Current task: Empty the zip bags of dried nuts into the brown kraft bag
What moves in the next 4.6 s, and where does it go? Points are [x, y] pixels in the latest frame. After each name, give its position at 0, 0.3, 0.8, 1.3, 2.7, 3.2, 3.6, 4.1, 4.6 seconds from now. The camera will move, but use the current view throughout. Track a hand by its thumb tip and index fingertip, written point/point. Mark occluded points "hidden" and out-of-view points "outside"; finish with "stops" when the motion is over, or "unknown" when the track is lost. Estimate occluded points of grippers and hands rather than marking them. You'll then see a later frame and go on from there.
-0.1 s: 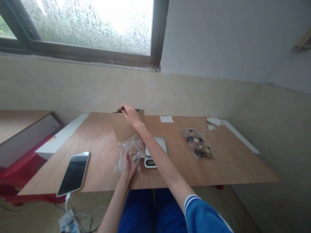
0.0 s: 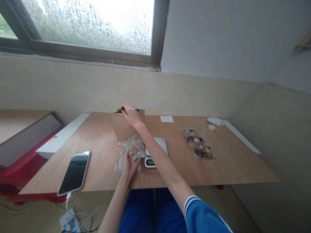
clear zip bag: [134, 151] [133, 151] [133, 150] [133, 150] [137, 154] [139, 157] [139, 157] [134, 154] [133, 152]
handful of dried nuts: hidden hidden hidden hidden hidden hidden hidden [136, 147] [137, 107]
right hand: [121, 110]/[119, 110] [119, 113]/[117, 112] [121, 113]/[117, 110] [120, 109]/[119, 108] [133, 157]/[137, 156] [135, 164]/[137, 160] [135, 163]/[140, 163] [131, 149]/[131, 148] [134, 106]/[136, 105]

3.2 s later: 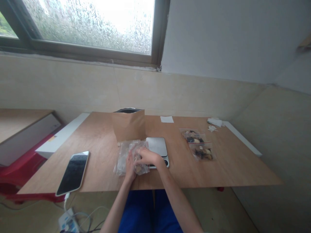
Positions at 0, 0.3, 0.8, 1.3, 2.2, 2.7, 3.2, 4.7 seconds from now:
clear zip bag: [138, 157] [139, 157] [134, 155] [132, 153] [132, 153] [132, 154] [135, 156] [131, 153]
handful of dried nuts: hidden hidden [136, 147] [137, 107] hidden hidden hidden hidden
left hand: [133, 151]/[135, 147] [132, 151]/[135, 148] [128, 151]/[134, 146] [128, 151]/[130, 145] [128, 150]/[129, 144] [128, 150]/[131, 147] [128, 150]/[135, 145] [127, 150]/[129, 144]
right hand: [135, 165]/[136, 161] [134, 164]/[140, 163] [131, 149]/[131, 148] [135, 106]/[136, 105] [127, 112]/[127, 113] [131, 148]/[131, 151] unknown

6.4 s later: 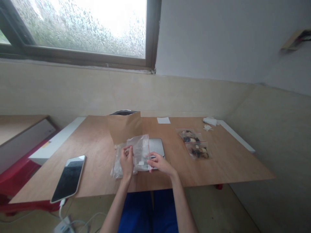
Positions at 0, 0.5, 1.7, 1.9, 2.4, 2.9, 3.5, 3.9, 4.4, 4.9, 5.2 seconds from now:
clear zip bag: [138, 152] [127, 155] [127, 156] [123, 157] stops
clear zip bag: [198, 150] [199, 149] [190, 141] [166, 143] [146, 153] [143, 152] [145, 152] [144, 153] [148, 155] [142, 157] [141, 152]
left hand: [132, 147]/[131, 148] [120, 149]/[118, 150] [134, 158]/[130, 151] [134, 155]/[130, 150] [137, 146]/[138, 151] [142, 150]/[141, 158] [146, 154]/[143, 161] [145, 155]/[142, 164] [134, 152]/[133, 162] [139, 152]/[145, 152] [133, 150]/[137, 146]
right hand: [146, 162]/[146, 159] [188, 151]/[192, 146] [194, 145]/[193, 142] [172, 145]/[169, 142] [146, 157]/[139, 155] [141, 156]/[143, 164] [145, 154]/[145, 165] [145, 156]/[146, 165] [161, 148]/[162, 157] [152, 152]/[150, 157] [151, 151]/[148, 148]

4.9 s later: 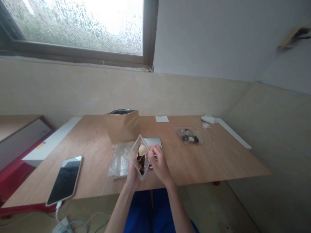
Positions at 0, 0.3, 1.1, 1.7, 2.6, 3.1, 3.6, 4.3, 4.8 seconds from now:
clear zip bag: [141, 157] [140, 152] [142, 156] [133, 152] [127, 152] hidden hidden [131, 153] [130, 154]
handful of dried nuts: hidden hidden [142, 152] [145, 150] [121, 107] [119, 110] hidden hidden hidden
left hand: [138, 151]/[144, 151] [131, 150]/[136, 145] [136, 152]/[135, 148] [129, 150]/[132, 147] [129, 152]/[130, 150] unknown
right hand: [150, 151]/[149, 157] [150, 150]/[147, 147] [139, 157]/[144, 145] [142, 151]/[147, 144] [118, 109]/[117, 106] [115, 110]/[120, 107] [112, 113]/[116, 117] [135, 145]/[130, 149] [131, 151]/[131, 152]

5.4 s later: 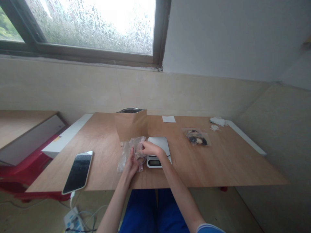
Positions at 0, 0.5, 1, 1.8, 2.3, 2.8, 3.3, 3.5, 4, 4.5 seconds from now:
handful of dried nuts: hidden hidden [142, 151] [140, 118] [127, 111] [127, 111] hidden hidden hidden hidden
left hand: [134, 148]/[138, 144] [135, 149]/[136, 144] [133, 148]/[139, 144] [133, 150]/[132, 142] [133, 150]/[134, 143] [133, 150]/[134, 143] [133, 149]/[135, 143] [132, 148]/[138, 144] stops
right hand: [140, 152]/[140, 152] [138, 160]/[139, 157] [138, 157]/[137, 154] [138, 118]/[141, 116] [125, 113]/[126, 111] [126, 111]/[126, 111] [136, 140]/[131, 144] [142, 148]/[136, 150] [137, 162]/[142, 164] [140, 154]/[139, 149]

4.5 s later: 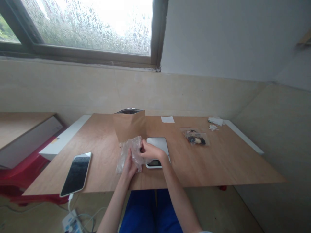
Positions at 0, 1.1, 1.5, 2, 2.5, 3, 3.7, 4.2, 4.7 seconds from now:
clear zip bag: [135, 153] [137, 152] [138, 152] [145, 153] [144, 150] [132, 154] [130, 156] stops
clear zip bag: [195, 138] [195, 138] [195, 138] [195, 138] [195, 138] [196, 138] [195, 141] [168, 153] [153, 157]
handful of dried nuts: [142, 150] [125, 112] hidden hidden hidden hidden hidden hidden hidden
left hand: [132, 149]/[138, 144] [133, 149]/[139, 145] [133, 149]/[138, 145] [136, 149]/[138, 147] [134, 146]/[135, 145] [124, 147]/[124, 146] [138, 157]/[136, 149] [154, 151]/[154, 149] [152, 149]/[151, 155]
right hand: [139, 154]/[138, 150] [123, 113]/[123, 111] [128, 115]/[125, 110] [150, 140]/[150, 141] [147, 157]/[148, 156] [185, 141]/[188, 136] [193, 143]/[196, 141] [174, 142]/[167, 145] [154, 151]/[156, 156]

